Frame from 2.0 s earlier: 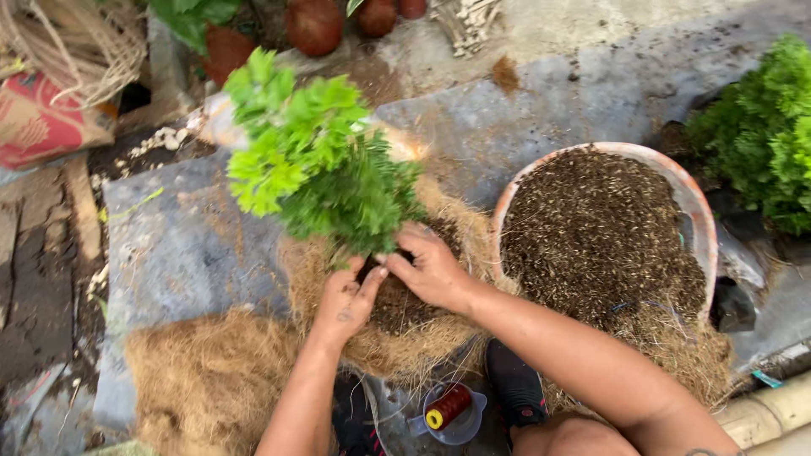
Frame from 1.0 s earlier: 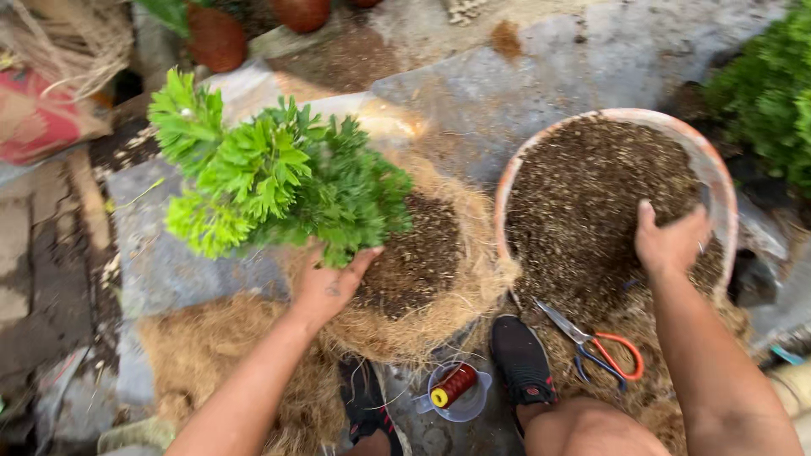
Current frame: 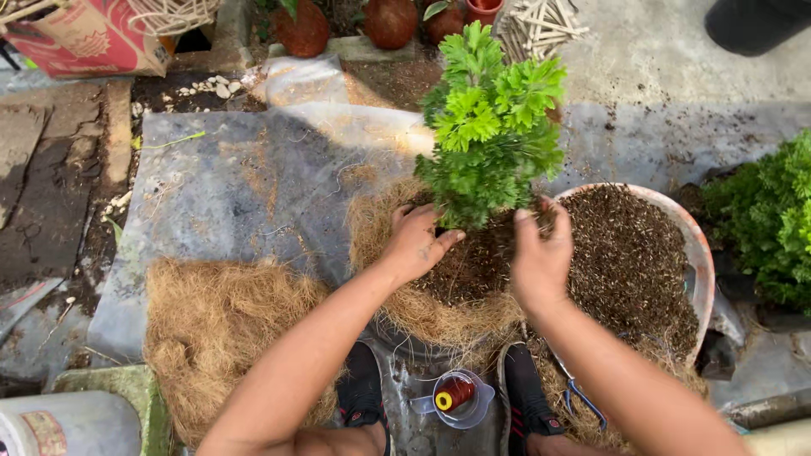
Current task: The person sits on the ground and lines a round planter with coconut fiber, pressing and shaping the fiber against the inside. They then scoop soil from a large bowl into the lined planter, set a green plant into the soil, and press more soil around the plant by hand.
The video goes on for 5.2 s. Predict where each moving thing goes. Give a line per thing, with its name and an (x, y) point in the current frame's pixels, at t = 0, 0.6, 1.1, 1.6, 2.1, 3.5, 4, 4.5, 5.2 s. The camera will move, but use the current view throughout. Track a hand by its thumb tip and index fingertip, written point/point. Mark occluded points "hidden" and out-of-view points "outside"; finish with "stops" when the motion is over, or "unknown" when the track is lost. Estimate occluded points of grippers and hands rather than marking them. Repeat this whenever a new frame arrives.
leafy green plant: (488, 133) (527, 131) (540, 126) (522, 135) (495, 147) (485, 138) (473, 141) (471, 151) (430, 148)
left hand: (462, 236)/(452, 210) (469, 235)/(463, 217) (471, 233)/(468, 215) (466, 235)/(456, 220) (459, 239)/(453, 216) (455, 289)/(415, 204) (453, 255)/(438, 211) (451, 235)/(447, 213) (432, 243)/(431, 228)
right hand: (521, 218)/(534, 202) (465, 248)/(507, 215) (458, 301)/(470, 256) (430, 281)/(488, 223) (432, 257)/(474, 210) (459, 231)/(456, 218) (456, 232)/(456, 226) (455, 240)/(453, 232) (633, 249)/(643, 248)

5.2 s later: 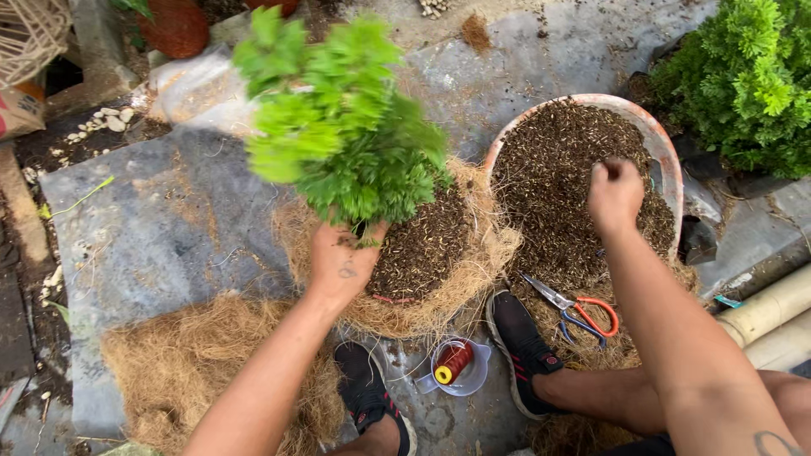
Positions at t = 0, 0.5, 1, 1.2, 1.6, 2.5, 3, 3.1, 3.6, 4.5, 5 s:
leafy green plant: (345, 127) (387, 145) (492, 147) (485, 114) (491, 129) (454, 123) (436, 103) (442, 101) (454, 101) (447, 108) (422, 107)
left hand: (381, 227)/(376, 212) (380, 222)/(383, 207) (412, 232)/(409, 211) (413, 232)/(409, 203) (407, 228)/(399, 226) (413, 231)/(393, 181) (415, 224)/(408, 192) (418, 222)/(407, 191) (413, 212)/(404, 185) (412, 217)/(404, 190) (403, 219)/(395, 190)
right hand: (592, 162)/(602, 158) (575, 194)/(615, 210) (600, 184)/(605, 183) (621, 141)/(622, 139) (473, 101)/(470, 92) (434, 117)/(425, 106) (463, 179)/(447, 169) (468, 203)/(455, 196) (421, 305)/(415, 290) (457, 308)/(451, 302) (408, 258)/(426, 187)

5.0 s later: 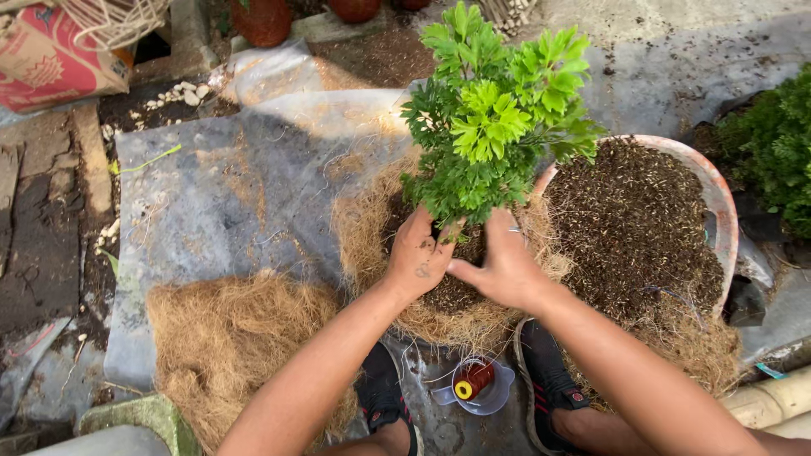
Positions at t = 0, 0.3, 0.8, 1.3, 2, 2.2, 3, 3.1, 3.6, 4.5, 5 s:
leafy green plant: (492, 124) (449, 135) (406, 130) (432, 142) (434, 144) (453, 141) (470, 141) (469, 146) (512, 150) (462, 122) (455, 124)
coconut fiber liner: (450, 251) (450, 251) (450, 251) (443, 254) (435, 257) (435, 259) (430, 267) (430, 265) (429, 261) (421, 267) (424, 267)
left hand: (452, 229)/(449, 199) (445, 232)/(442, 210) (446, 223)/(422, 211) (447, 229)/(438, 213) (444, 231)/(440, 218) (442, 230)/(441, 215) (451, 233)/(453, 212) (452, 234)/(455, 212) (452, 238)/(433, 192) (387, 250)/(368, 231) (398, 247)/(381, 244)
right hand: (450, 267)/(478, 201) (439, 273)/(462, 211) (577, 203)/(587, 200) (509, 218)/(505, 198) (482, 217)/(482, 196) (470, 228)/(466, 207) (441, 251)/(448, 221) (443, 245)/(448, 226) (444, 236)/(447, 222) (440, 231)/(465, 235) (437, 230)/(462, 227)

